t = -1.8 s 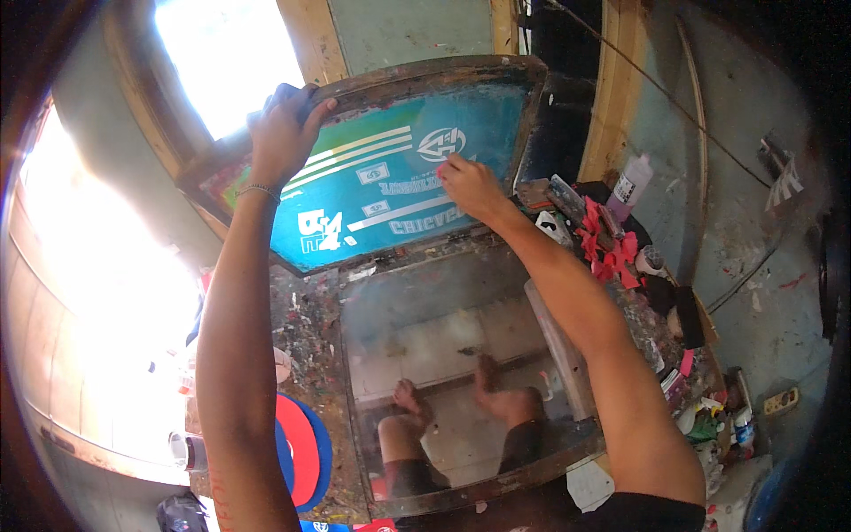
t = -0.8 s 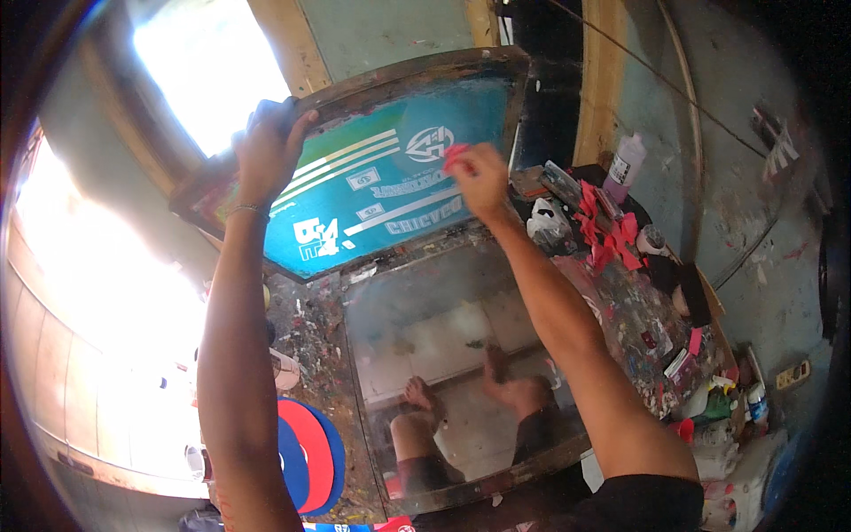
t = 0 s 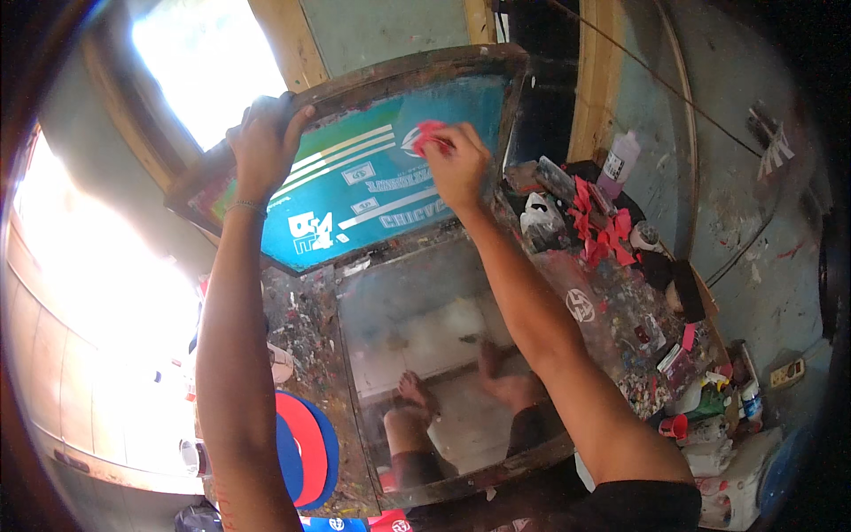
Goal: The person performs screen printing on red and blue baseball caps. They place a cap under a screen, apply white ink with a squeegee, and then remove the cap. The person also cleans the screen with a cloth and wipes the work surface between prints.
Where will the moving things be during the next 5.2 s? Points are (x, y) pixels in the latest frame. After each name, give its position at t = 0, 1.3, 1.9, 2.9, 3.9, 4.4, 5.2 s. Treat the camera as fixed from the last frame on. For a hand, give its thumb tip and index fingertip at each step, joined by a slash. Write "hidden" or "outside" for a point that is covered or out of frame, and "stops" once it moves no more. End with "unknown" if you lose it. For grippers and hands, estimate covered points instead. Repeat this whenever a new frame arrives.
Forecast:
wooden screen printing frame with teal mesh: (366, 165) (369, 166) (368, 161) (371, 160) (427, 220) (435, 341) (445, 348)
small red cloth: (428, 136) (477, 119) (445, 146) (403, 159) (441, 384) (542, 448) (620, 374)
left hand: (307, 115)/(289, 103) (314, 116)/(293, 101) (311, 115)/(292, 99) (317, 115)/(296, 98) (342, 248)/(313, 209) (431, 433)/(411, 415) (425, 428)/(403, 410)
right hand: (423, 147)/(425, 142) (474, 125)/(476, 120) (443, 143)/(448, 144) (419, 146)/(414, 148) (449, 384)/(454, 382) (548, 444)/(552, 438) (629, 371)/(630, 349)

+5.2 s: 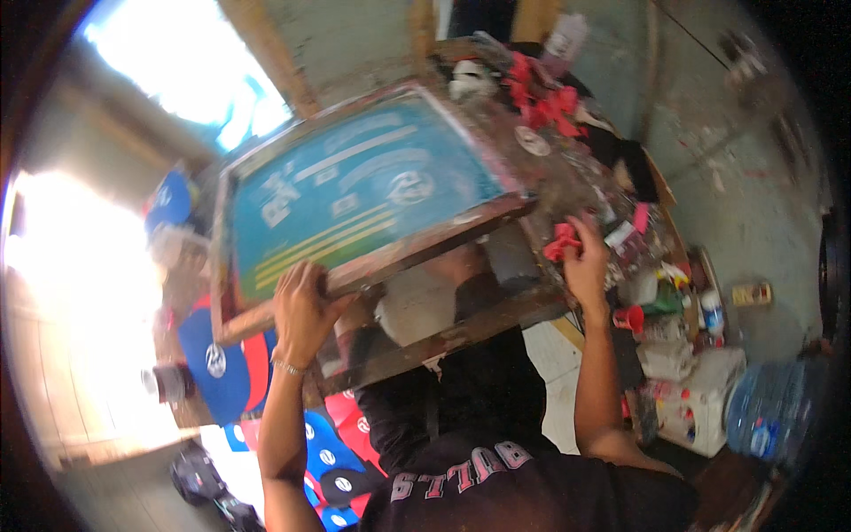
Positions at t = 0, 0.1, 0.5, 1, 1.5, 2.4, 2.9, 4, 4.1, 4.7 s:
small red cloth: (561, 242) (564, 246) (629, 125) (564, 141) stops
ink-stained pinkish-red cloth: hidden hidden hidden (529, 115) (557, 111) (619, 211) (632, 237) (622, 305) (621, 299) (614, 287)
small squeegee: (621, 238) (621, 238) (621, 238) (621, 238) (621, 238) (621, 238) (621, 238) (600, 292) stops
left hand: (349, 298)/(323, 279) (350, 304)/(324, 287) (350, 308)/(326, 296) (351, 312)/(328, 300) (348, 317)/(324, 300) (348, 312)/(329, 299) (520, 304)/(508, 272) (565, 302)/(596, 259) stops
right hand: (572, 242)/(572, 218) (575, 246)/(570, 227) (628, 129)/(631, 121) (546, 123)/(534, 108) (564, 120)/(560, 111) (641, 227)/(635, 205) (640, 249)/(641, 236) (628, 313)/(631, 297) (625, 305)/(630, 290) (613, 298)/(618, 280)

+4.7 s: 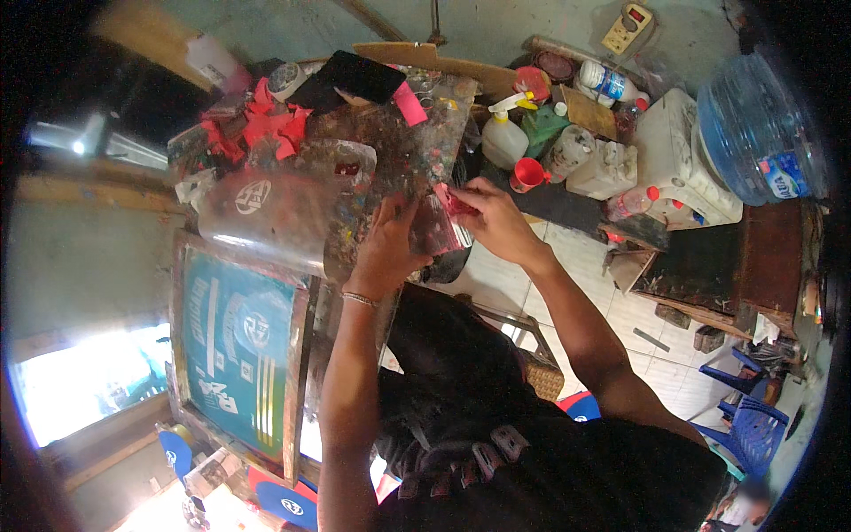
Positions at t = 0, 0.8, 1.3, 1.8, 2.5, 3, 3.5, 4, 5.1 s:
ink-stained pinkish-red cloth: (452, 202) (468, 230) (445, 206) (453, 216) (464, 239) (463, 248) (457, 219) (487, 254) (453, 190)
left hand: (423, 258)/(414, 197) (427, 255)/(415, 196) (441, 259)/(419, 192) (443, 260)/(419, 193) (429, 257)/(412, 195) (430, 258)/(411, 196) (426, 255)/(415, 192) (429, 247)/(411, 193) (414, 208)/(418, 180)
right hand: (462, 211)/(449, 192) (485, 232)/(475, 228) (450, 219)/(447, 201) (461, 219)/(452, 208) (473, 242)/(464, 234) (471, 253)/(461, 242) (466, 226)/(457, 212) (500, 256)/(493, 244) (464, 193)/(448, 181)

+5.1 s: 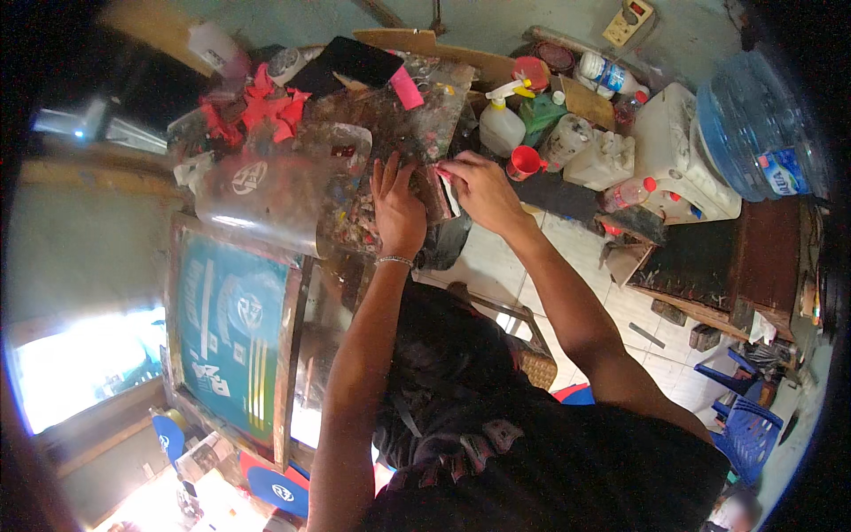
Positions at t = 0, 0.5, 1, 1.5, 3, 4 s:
ink-stained pinkish-red cloth: (444, 174) (442, 172) (447, 188) (450, 200) (442, 170) (476, 213)
small squeegee: (436, 194) (436, 196) (432, 196) (434, 194) (435, 194) (452, 187)
left hand: (405, 192)/(410, 165) (407, 190)/(414, 166) (407, 191)/(413, 168) (408, 190)/(413, 166) (409, 188)/(417, 165) (427, 185)/(423, 159)
right hand: (455, 177)/(439, 166) (450, 177)/(443, 164) (455, 198)/(444, 183) (459, 206)/(449, 193) (452, 179)/(445, 167) (483, 213)/(473, 209)

